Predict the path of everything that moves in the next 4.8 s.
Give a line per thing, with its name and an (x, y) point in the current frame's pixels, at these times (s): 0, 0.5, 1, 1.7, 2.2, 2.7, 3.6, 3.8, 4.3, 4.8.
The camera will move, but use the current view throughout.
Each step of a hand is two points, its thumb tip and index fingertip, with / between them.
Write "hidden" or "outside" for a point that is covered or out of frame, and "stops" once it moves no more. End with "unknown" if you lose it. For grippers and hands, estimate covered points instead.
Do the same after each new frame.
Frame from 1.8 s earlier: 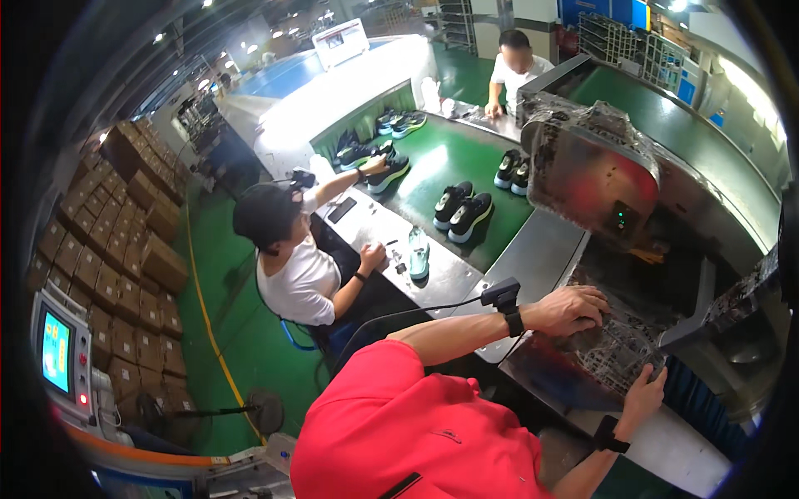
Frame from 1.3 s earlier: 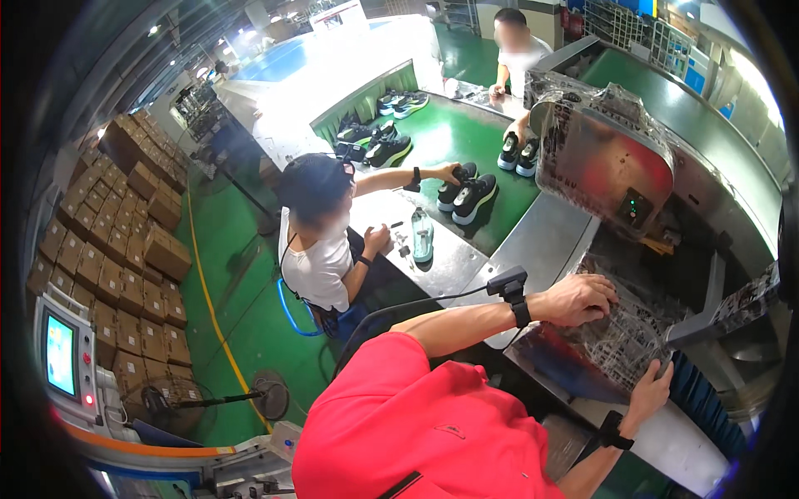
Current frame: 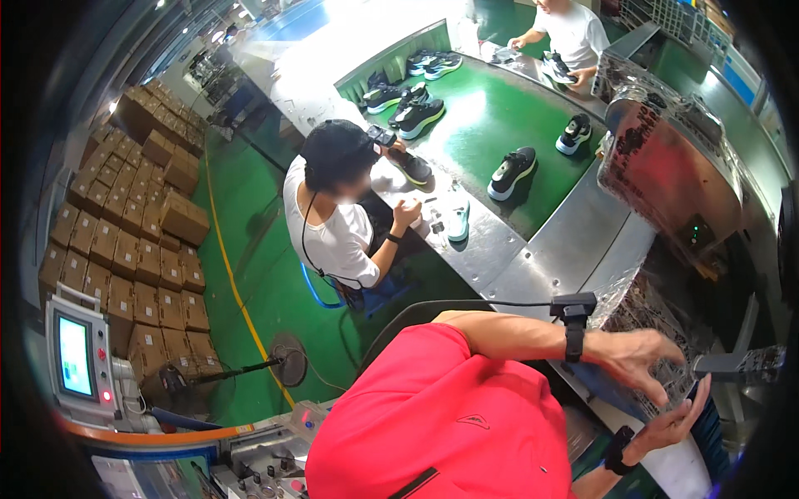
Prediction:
black sneaker with lime and blue sole: hidden hidden hidden hidden hidden (701, 382) (665, 348) (670, 361) outside (255, 487)
left hand: (656, 401)/(662, 375) (664, 410)/(706, 379) unknown
right hand: (691, 402)/(708, 377) (685, 384)/(683, 384) (670, 385)/(675, 388) (661, 393)/(672, 394) (672, 390)/(678, 393) (688, 429)/(725, 381) (662, 361)/(693, 353) (661, 375)/(693, 373) outside (242, 474)/(228, 476)

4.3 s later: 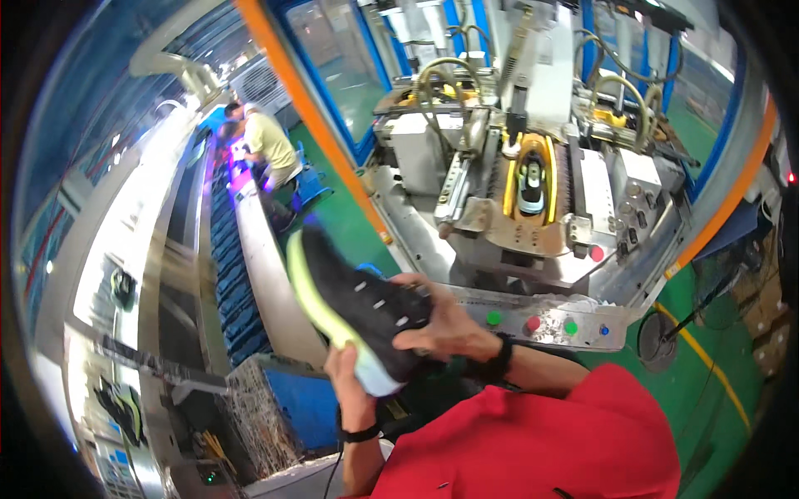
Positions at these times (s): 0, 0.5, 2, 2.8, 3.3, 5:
black sneaker with lime and blue sole: (358, 312) (629, 235) (526, 169) (537, 177) (537, 177) hidden
black sneaker with lime and blue sole: (532, 178) (532, 178) (378, 322) (430, 344) (416, 414) outside
black sneaker with lime flame pattern: (121, 409) (121, 409) hidden hidden hidden (118, 463)
left hand: (347, 348)/(351, 329) (524, 190)/(519, 193) (383, 366)/(359, 353) (412, 381)/(411, 378) (409, 433)/(412, 430) outside
right hand: (396, 338)/(395, 284) (645, 255)/(659, 231) (517, 195)/(520, 178) (467, 316)/(468, 306) (477, 312)/(472, 301) (110, 442)/(99, 427)

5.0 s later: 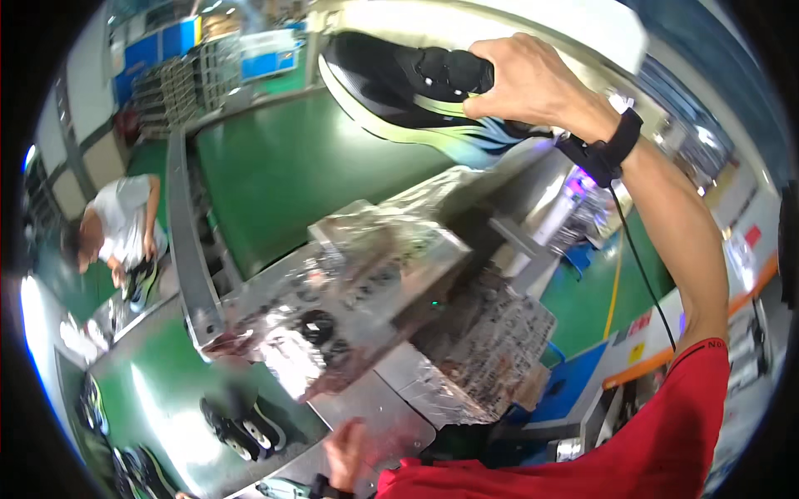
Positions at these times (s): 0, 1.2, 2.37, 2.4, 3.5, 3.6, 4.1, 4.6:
black sneaker with lime flame pattern: (431, 97) outside (632, 485) (631, 485) (658, 482) (658, 482) hidden hidden
black sneaker with lime flame pattern: hidden (654, 481) (640, 431) (638, 429) (584, 468) (587, 472) (467, 480) (271, 387)
left hand: (360, 428)/(360, 423) (651, 480)/(645, 475) (631, 430)/(628, 422) (629, 428)/(626, 420) (575, 470)/(572, 468) (574, 481)/(570, 476) (451, 489)/(446, 486) (267, 399)/(262, 399)

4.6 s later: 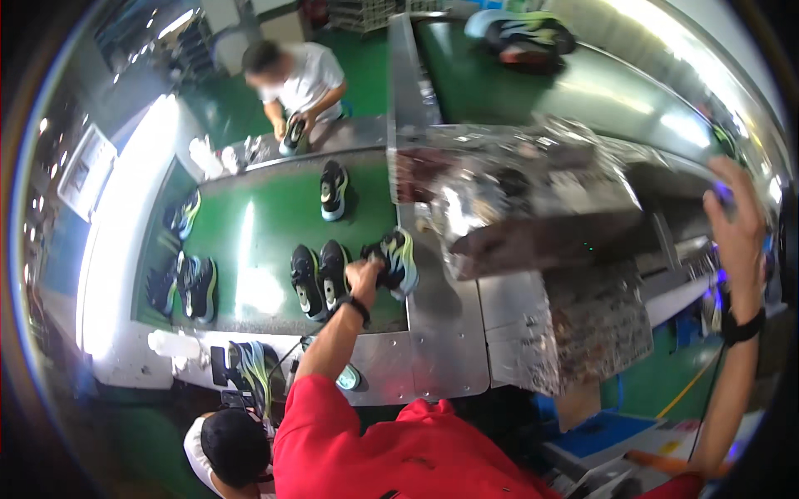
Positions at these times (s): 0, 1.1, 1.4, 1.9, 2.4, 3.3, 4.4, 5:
black sneaker with lime flame pattern: (392, 261) (354, 188) stops
black sneaker with lime flame pattern: (522, 37) (605, 79) (700, 151) outside outside hidden outside outside
left hand: (381, 267)/(377, 265) (486, 349)/(486, 356) (548, 355)/(562, 370) (612, 491)/outside outside outside outside (493, 475)/(495, 466)
right hand: (719, 198)/(719, 163) (642, 96)/(647, 77) unknown

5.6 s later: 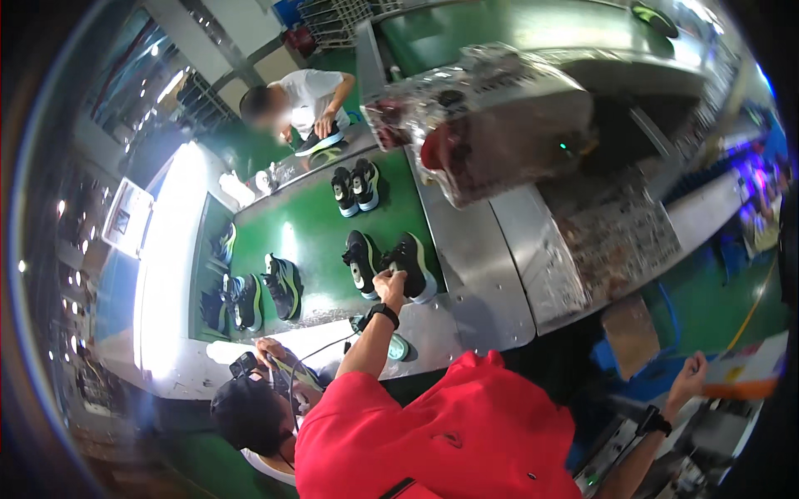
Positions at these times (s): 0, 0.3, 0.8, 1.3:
black sneaker with lime and blue sole: (411, 267) (387, 252) (387, 249) (392, 247)
left hand: (402, 272)/(400, 274) (397, 271)/(387, 270) (409, 278)/(387, 265) (549, 259)/(534, 233)
right hand: (693, 359)/(698, 355) (697, 238)/(700, 234) (688, 225)/(690, 241) (670, 218)/(669, 228)

